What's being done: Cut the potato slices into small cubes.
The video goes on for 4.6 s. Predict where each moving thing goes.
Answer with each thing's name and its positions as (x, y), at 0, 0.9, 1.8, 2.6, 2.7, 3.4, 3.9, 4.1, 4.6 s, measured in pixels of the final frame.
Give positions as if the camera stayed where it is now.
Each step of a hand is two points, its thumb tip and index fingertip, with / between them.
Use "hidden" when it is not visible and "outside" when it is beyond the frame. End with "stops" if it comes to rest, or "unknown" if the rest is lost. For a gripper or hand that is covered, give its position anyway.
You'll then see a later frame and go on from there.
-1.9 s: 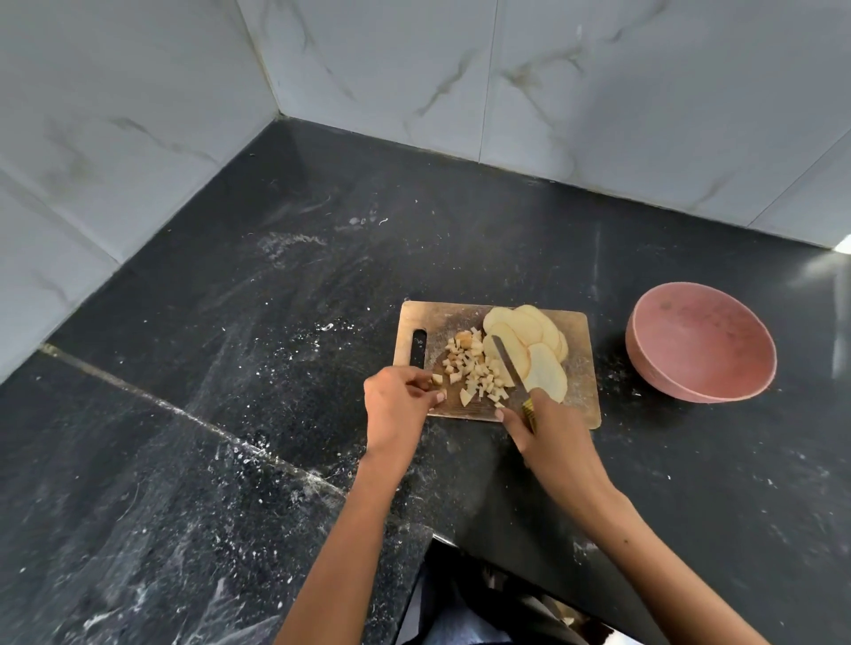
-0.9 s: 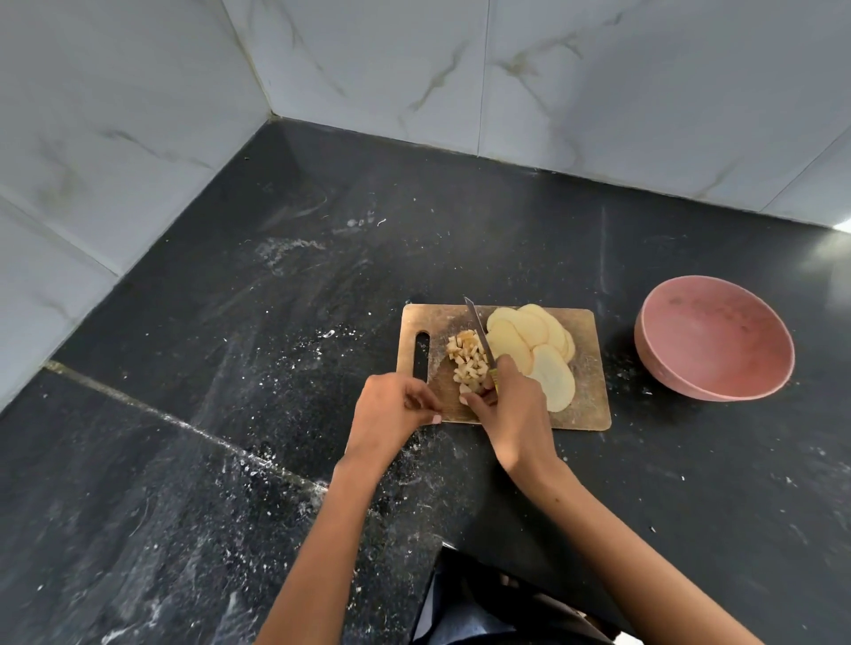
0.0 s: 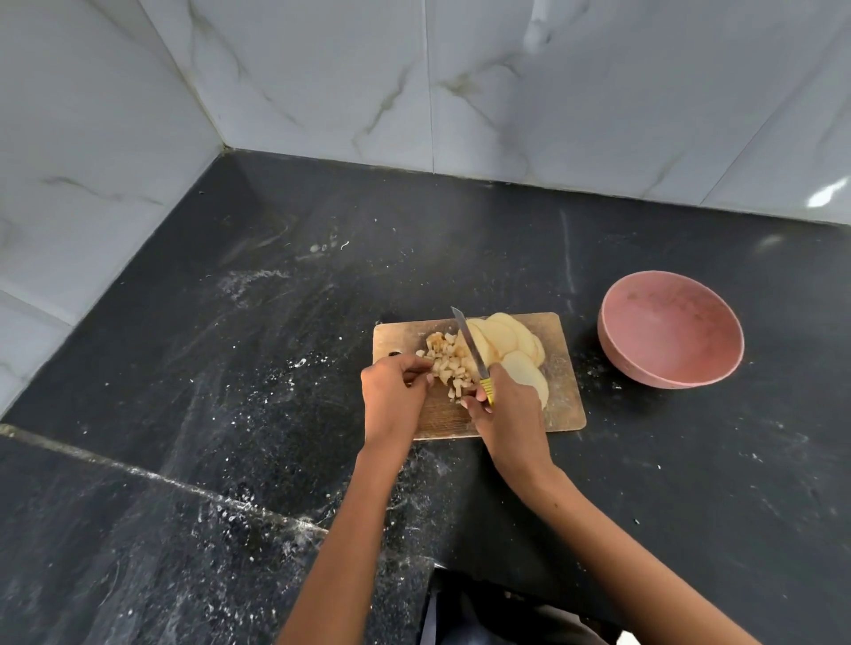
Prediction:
small knife with yellow-green handle: (480, 364) (555, 364) (515, 309) (486, 358) (467, 368) (469, 371) (446, 407) (441, 404) (459, 419)
stacked potato slices: (479, 344) (479, 344) (467, 336) (426, 386) (411, 403) (418, 418) (430, 414) stops
left hand: (429, 375)/(434, 364) (499, 382)/(482, 313) (484, 368)/(457, 323) (453, 422)/(412, 347) (434, 431)/(396, 368) (434, 454)/(401, 403) (445, 446)/(407, 408) (445, 451)/(409, 413) (447, 429)/(410, 396)
right hand: (466, 396)/(479, 385) (525, 389)/(543, 395) (473, 337)/(493, 337) (443, 393)/(468, 386) (430, 400)/(454, 399) (463, 398)/(469, 398) (455, 416)/(463, 424) (454, 421)/(457, 419) (481, 444)/(488, 446)

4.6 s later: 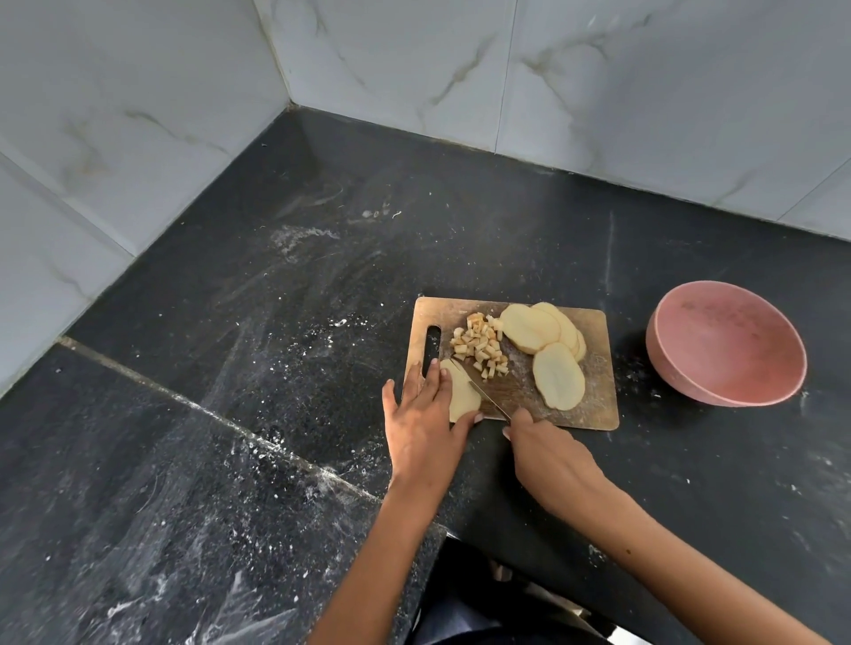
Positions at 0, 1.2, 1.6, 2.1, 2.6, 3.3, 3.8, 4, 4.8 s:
small knife with yellow-green handle: (491, 400) (462, 377) (511, 428) (496, 395) (475, 387) (508, 424) (522, 415) (483, 391) (506, 435)
left hand: (477, 409)/(443, 370) (466, 407)/(451, 364) (473, 409)/(453, 369) (462, 426)/(445, 397) (464, 416)/(448, 390) (464, 416)/(453, 390) (463, 419)/(452, 399) (459, 420)/(451, 404) (461, 414)/(453, 394)
right hand: (509, 428)/(515, 431) (479, 405)/(480, 397) (526, 451)/(535, 460) (502, 412)/(512, 423) (484, 403)/(490, 403) (520, 444)/(525, 438) (528, 428)/(535, 459) (493, 406)/(505, 422) (519, 456)/(526, 460)

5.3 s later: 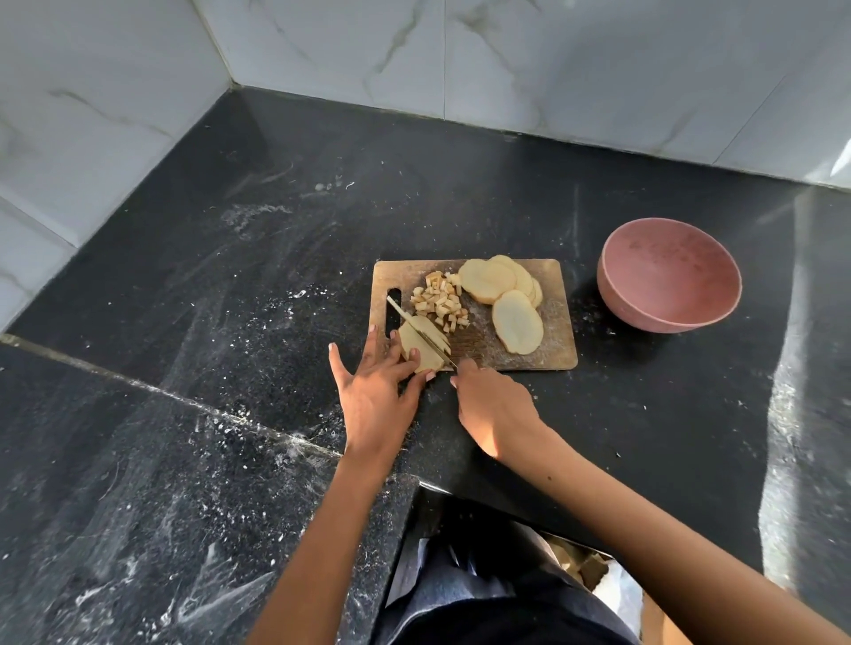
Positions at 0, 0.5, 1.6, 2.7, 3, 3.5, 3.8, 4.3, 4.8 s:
small knife with yellow-green handle: (437, 350) (470, 379) (429, 340) (477, 372) (435, 351) (427, 350) (460, 385) (465, 392) (468, 394)
right hand: (464, 383)/(466, 377) (480, 391)/(494, 403) (441, 357)/(445, 355) (485, 386)/(502, 407) (445, 363)/(457, 374) (450, 376)/(450, 371) (476, 403)/(481, 404) (479, 409)/(487, 411) (481, 409)/(494, 421)

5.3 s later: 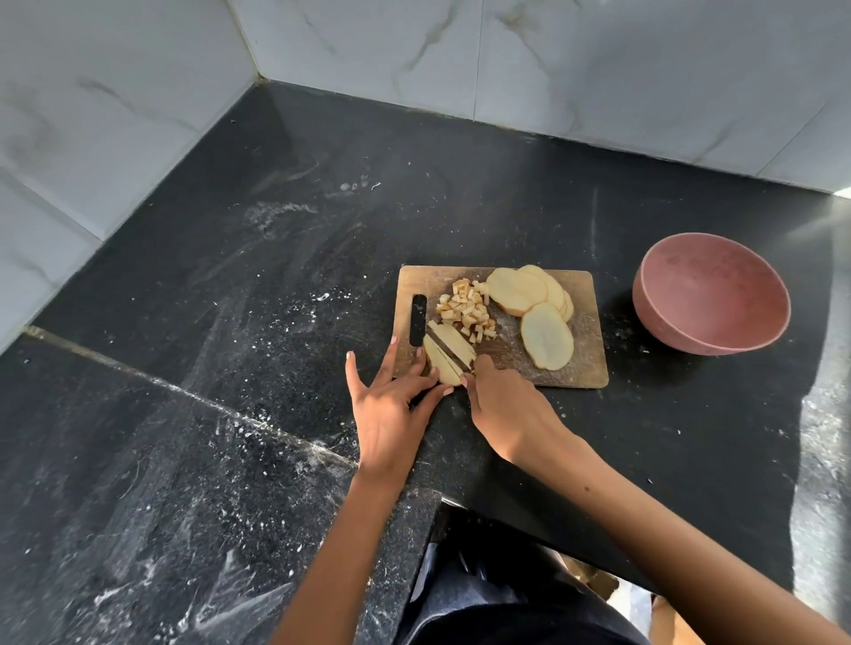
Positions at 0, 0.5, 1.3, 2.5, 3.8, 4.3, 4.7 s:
small knife with yellow-green handle: (455, 358) (452, 369) (476, 399) (505, 409) (548, 367) (538, 372) (529, 373)
left hand: (447, 383)/(436, 372) (443, 383)/(438, 376) (434, 385)/(433, 374) (445, 390)/(432, 380) (444, 369)/(475, 336) (442, 379)/(471, 339) (438, 378)/(443, 344)
right hand: (463, 372)/(476, 380) (470, 393)/(473, 389) (491, 426)/(495, 420) (514, 425)/(533, 449) (541, 384)/(560, 407) (529, 385)/(544, 405) (520, 387)/(539, 408)

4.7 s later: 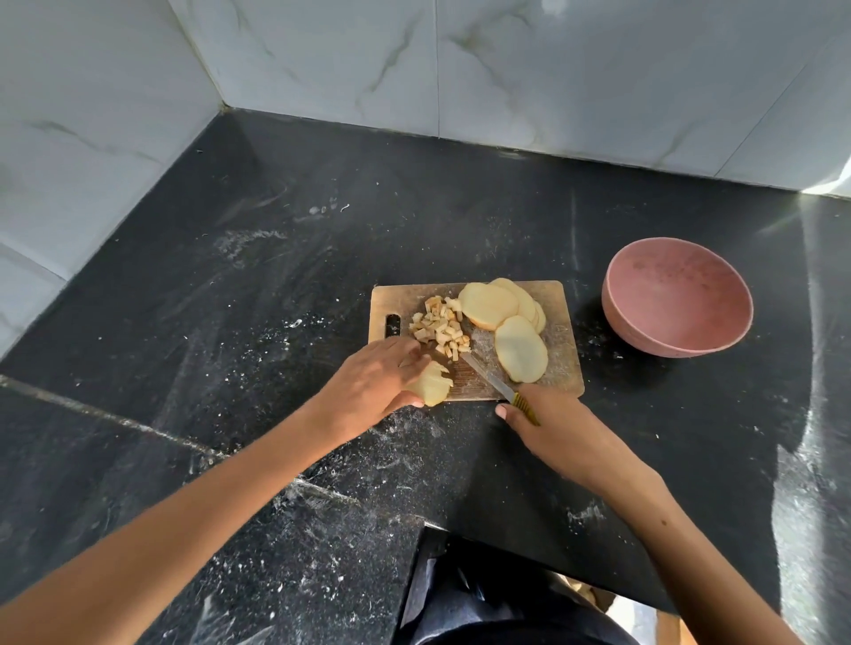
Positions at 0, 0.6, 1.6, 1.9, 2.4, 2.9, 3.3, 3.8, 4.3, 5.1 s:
small knife with yellow-green handle: (504, 388) (464, 389) (482, 418) (478, 387) (455, 382) (457, 388) (484, 427) (468, 387) (462, 392) (442, 373)
left hand: (415, 399)/(418, 364) (425, 414)/(432, 364) (438, 398)/(434, 368) (437, 392)/(432, 363) (437, 391)/(434, 367) (433, 383)/(432, 358) (435, 386)/(433, 364) (437, 396)/(428, 364) (432, 384)/(426, 352) (430, 390)/(428, 366)
right hand: (495, 403)/(516, 423) (468, 405)/(477, 406) (490, 441)/(502, 452) (483, 408)/(490, 419) (469, 411)/(471, 406) (477, 422)/(474, 411) (492, 446)/(504, 457) (475, 404)/(481, 413) (475, 412)/(478, 407) (462, 409)/(461, 402)

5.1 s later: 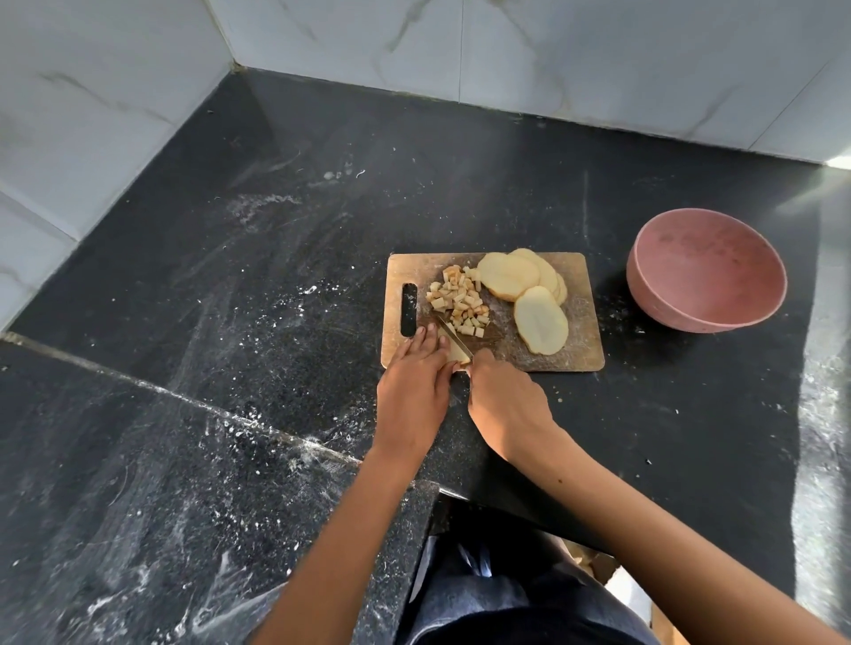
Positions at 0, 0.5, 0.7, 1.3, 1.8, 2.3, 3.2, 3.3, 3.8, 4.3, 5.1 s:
small knife with yellow-green handle: (460, 343) (492, 392) (493, 384) (477, 359) (471, 361) (484, 347) (467, 350) (465, 349) (463, 355) (481, 388) (482, 354)
left hand: (446, 359)/(444, 336) (445, 357)/(441, 330) (445, 357)/(440, 331) (446, 362)/(438, 338) (445, 356)/(437, 331) (445, 355)/(439, 329) (449, 361)/(436, 339) (446, 365)/(435, 343) (443, 365)/(439, 343) (443, 369)/(440, 350) (441, 372)/(435, 354)
right hand: (480, 379)/(478, 373) (512, 424)/(511, 424) (512, 408)/(518, 415) (487, 377)/(495, 384) (489, 386)/(492, 388) (492, 368)/(499, 384) (479, 363)/(491, 379) (473, 360)/(486, 374) (478, 378)/(481, 378) (494, 411)/(501, 421) (494, 372)/(503, 380)

